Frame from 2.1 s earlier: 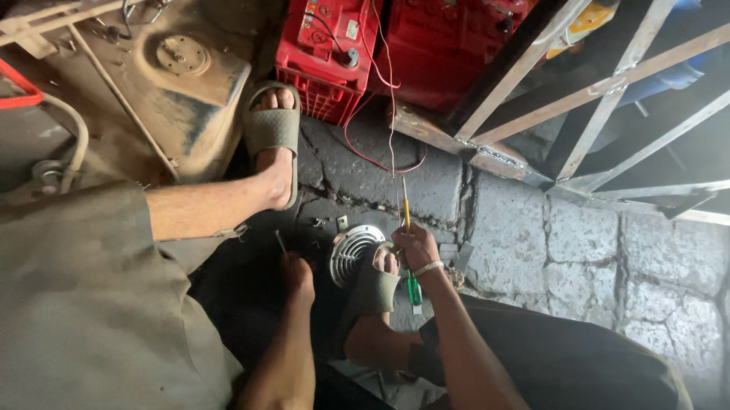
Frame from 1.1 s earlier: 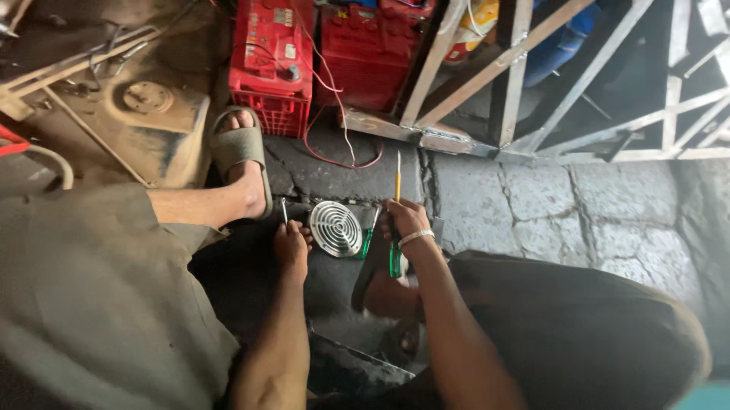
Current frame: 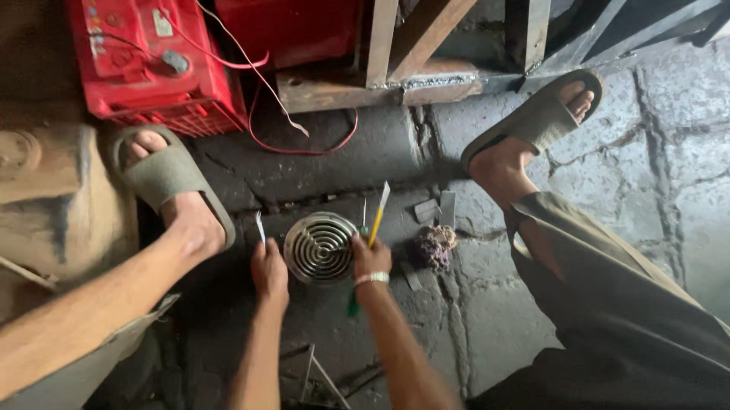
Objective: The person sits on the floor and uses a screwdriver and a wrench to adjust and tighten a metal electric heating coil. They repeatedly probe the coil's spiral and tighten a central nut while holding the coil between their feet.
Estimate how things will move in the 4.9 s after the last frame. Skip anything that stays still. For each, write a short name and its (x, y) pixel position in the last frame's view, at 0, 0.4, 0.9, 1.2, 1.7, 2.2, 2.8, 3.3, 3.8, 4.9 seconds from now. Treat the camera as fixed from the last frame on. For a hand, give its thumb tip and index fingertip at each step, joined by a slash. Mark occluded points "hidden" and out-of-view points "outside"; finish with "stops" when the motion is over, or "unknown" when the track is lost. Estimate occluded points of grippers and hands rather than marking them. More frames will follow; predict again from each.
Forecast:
round chrome coil with spiral grille: (322, 248) (330, 285) (304, 300) (304, 300) (304, 300) (304, 300) (323, 286) (344, 291) (352, 281) (346, 286)
long screwdriver with yellow shaft and green handle: (371, 244) (299, 242) (389, 240) (363, 270) (346, 275) (357, 264) (395, 258) (414, 254) (423, 262) (399, 263)
small silver wrench: (263, 236) (264, 253) (264, 276) (264, 290) (307, 310) (314, 293) (352, 273) (377, 265) (392, 271) hidden
left hand: (272, 237)/(279, 237) (330, 310)/(345, 308) (295, 318)/(302, 327) (269, 295)/(275, 309) (314, 312)/(317, 313) (306, 305)/(297, 307) (309, 273)/(299, 274) (347, 302)/(346, 282) (352, 293)/(356, 267) (345, 297)/(368, 273)
right hand: (354, 234)/(356, 233) (304, 257)/(303, 248) (369, 237)/(365, 239) (349, 269)/(344, 277) (323, 277)/(316, 272) (337, 262)/(333, 262) (374, 248)/(370, 248) (405, 244)/(398, 244) (418, 250)/(408, 256) (369, 269)/(377, 269)

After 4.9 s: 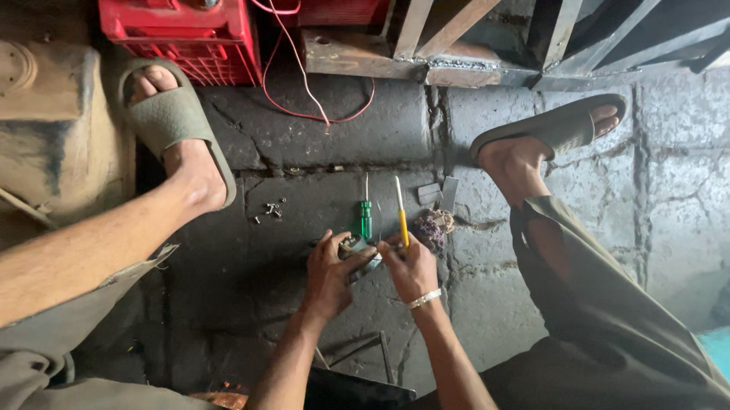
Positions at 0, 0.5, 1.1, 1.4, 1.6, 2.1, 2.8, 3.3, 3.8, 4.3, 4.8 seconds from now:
round chrome coil with spiral grille: (358, 259) (343, 269) (367, 278) (366, 278) (365, 282) (362, 287) (373, 287) (377, 275) (382, 275) stops
long screwdriver with yellow shaft and green handle: (405, 243) (335, 247) (355, 251) (362, 253) (360, 258) (364, 256) (369, 230) (461, 217) (430, 247) (409, 266) (429, 263)
small silver wrench: hidden hidden hidden hidden hidden hidden hidden hidden (410, 269) (401, 279) (398, 278)
left hand: (347, 271)/(373, 249) (344, 275)/(363, 259) (352, 291)/(386, 267) (357, 292)/(383, 271) (357, 291)/(384, 274) (360, 292)/(370, 265) (359, 292)/(386, 269) (386, 296)/(388, 271) (389, 296)/(390, 268) (384, 289)/(391, 267) (382, 288)/(393, 266)
right hand: (375, 246)/(382, 247) (339, 261)/(349, 254) (364, 280)/(371, 264) (358, 270)/(375, 263) (358, 271)/(373, 264) (363, 269)/(372, 265) (357, 240)/(357, 229) (439, 211)/(435, 191) (421, 248)/(414, 247) (397, 266)/(395, 266) (421, 254)/(412, 262)

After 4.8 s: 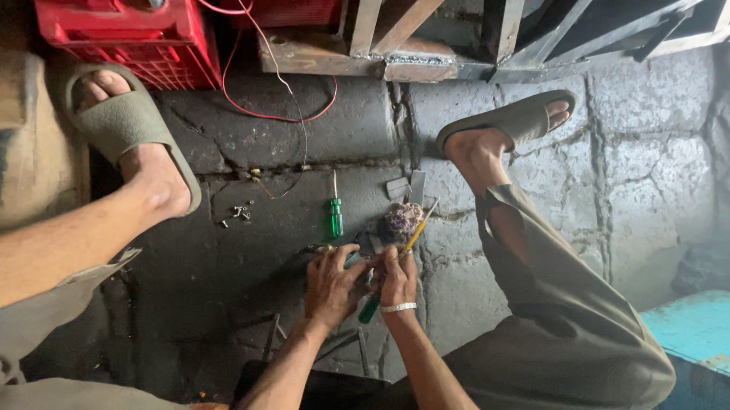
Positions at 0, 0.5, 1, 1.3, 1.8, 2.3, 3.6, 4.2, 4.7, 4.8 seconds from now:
round chrome coil with spiral grille: (355, 268) (362, 268) (354, 267) (358, 268) (360, 270) (358, 270) (354, 275) (350, 273) (325, 145) (321, 129)
long screwdriver with yellow shaft and green handle: (403, 255) (410, 257) (406, 254) (412, 258) (402, 254) (401, 260) (411, 264) (402, 257) (386, 123) (375, 103)
small silver wrench: (373, 271) (382, 264) (379, 262) (384, 261) (376, 271) (375, 267) hidden hidden hidden hidden
left hand: (357, 281)/(367, 260) (360, 287)/(369, 264) (350, 285)/(364, 263) (361, 287)/(366, 261) (359, 288)/(365, 259) (367, 284)/(366, 259) (355, 291)/(363, 269) (343, 286)/(355, 265) (325, 164)/(330, 127) (321, 150)/(323, 114)
right hand: (395, 247)/(386, 255) (406, 242)/(399, 248) (398, 247)/(393, 251) (405, 243)/(400, 247) (380, 257)/(383, 257) (382, 256)/(383, 257) (407, 249)/(399, 253) (406, 236)/(393, 244) (387, 104)/(372, 116) (370, 90)/(359, 102)

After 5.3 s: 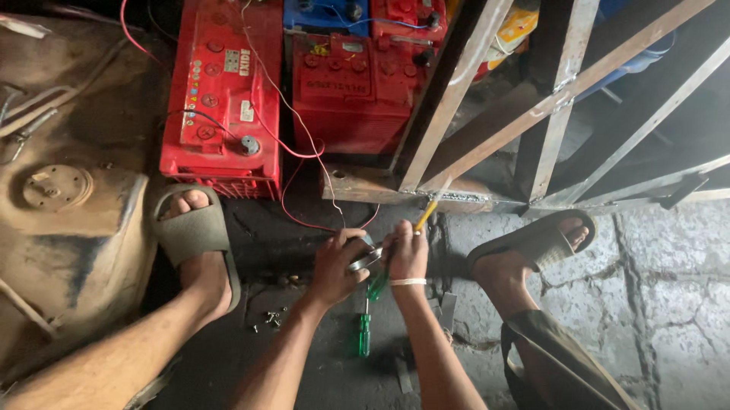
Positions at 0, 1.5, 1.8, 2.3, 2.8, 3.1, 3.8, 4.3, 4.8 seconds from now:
round chrome coil with spiral grille: (362, 255) hidden hidden outside (712, 380) (716, 376) outside outside (625, 368)
long screwdriver with yellow shaft and green handle: (412, 236) outside (453, 388) outside outside outside outside outside outside
right hand: (402, 225)/(396, 232) outside (434, 391)/(417, 390) outside outside outside outside outside outside

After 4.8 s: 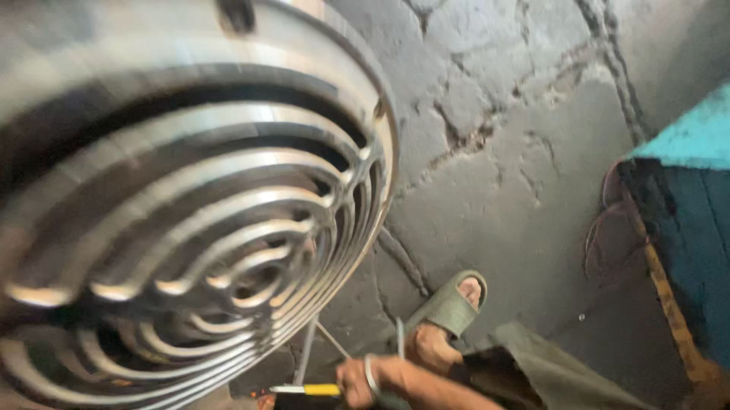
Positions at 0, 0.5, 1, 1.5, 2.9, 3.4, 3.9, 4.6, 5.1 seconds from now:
round chrome coil with spiral grille: (182, 216) (190, 198) (211, 201) hidden (413, 242) (387, 225) (371, 215) (378, 229) (391, 247)
long screwdriver with yellow shaft and green handle: (340, 389) (357, 380) (373, 371) (397, 388) (484, 367) (428, 331) (415, 305) (460, 314) (481, 313)
small silver wrench: hidden hidden hidden hidden (435, 150) (412, 167) (358, 154) (354, 176) (387, 192)
left hand: (215, 198)/(239, 179) (229, 190)/(238, 160) (215, 218)/(215, 154) unknown
right hand: (338, 403)/(347, 389) (396, 343)/(407, 332) (376, 338)/(385, 328) (377, 356)/(368, 347) (486, 342)/(463, 333) (433, 309)/(411, 300) (416, 316)/(405, 297) (460, 344)/(447, 318) (480, 332)/(469, 305)

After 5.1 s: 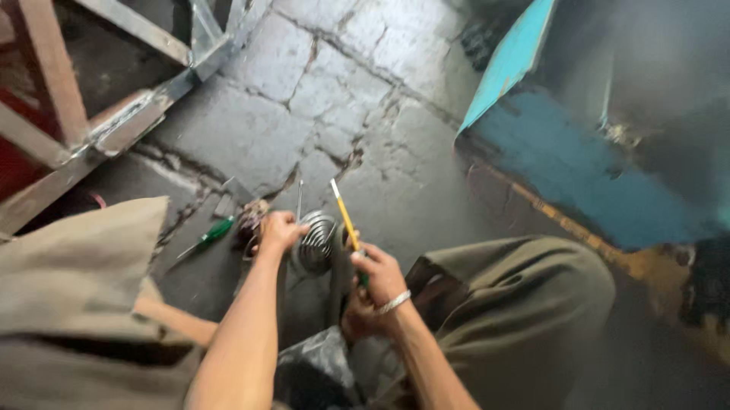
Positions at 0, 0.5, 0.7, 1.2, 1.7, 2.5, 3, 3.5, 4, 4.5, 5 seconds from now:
round chrome coil with spiral grille: (316, 240) (315, 225) (315, 223) (314, 221) (310, 220) (315, 218) (313, 219) (315, 211) (309, 218) (315, 213) (319, 213)
long screwdriver with yellow shaft and green handle: (354, 241) (347, 240) (345, 244) (349, 240) (345, 222) (346, 217) (343, 203) (346, 202) (338, 207) (342, 205) (344, 205)
small silver wrench: (300, 202) (299, 185) (298, 180) (278, 187) (273, 190) (277, 192) (287, 180) (299, 176) (291, 177) (273, 200) (277, 195)
left hand: (309, 223)/(297, 219) (308, 202)/(298, 207) (304, 192)/(301, 202) (296, 197)/(297, 198) (291, 198)/(292, 201) (285, 189)/(296, 200) (296, 188)/(296, 199) (293, 189)/(294, 203) (303, 181)/(296, 192) (289, 191)/(298, 196) (293, 189)/(301, 196)
right hand: (353, 252)/(348, 242) (354, 259)/(354, 249) (354, 262)/(357, 248) (360, 250)/(355, 246) (354, 229)/(349, 233) (354, 228)/(352, 220) (361, 218)/(357, 199) (353, 203)/(350, 213) (360, 223)/(346, 201) (350, 208)/(340, 207) (362, 217)/(344, 197)

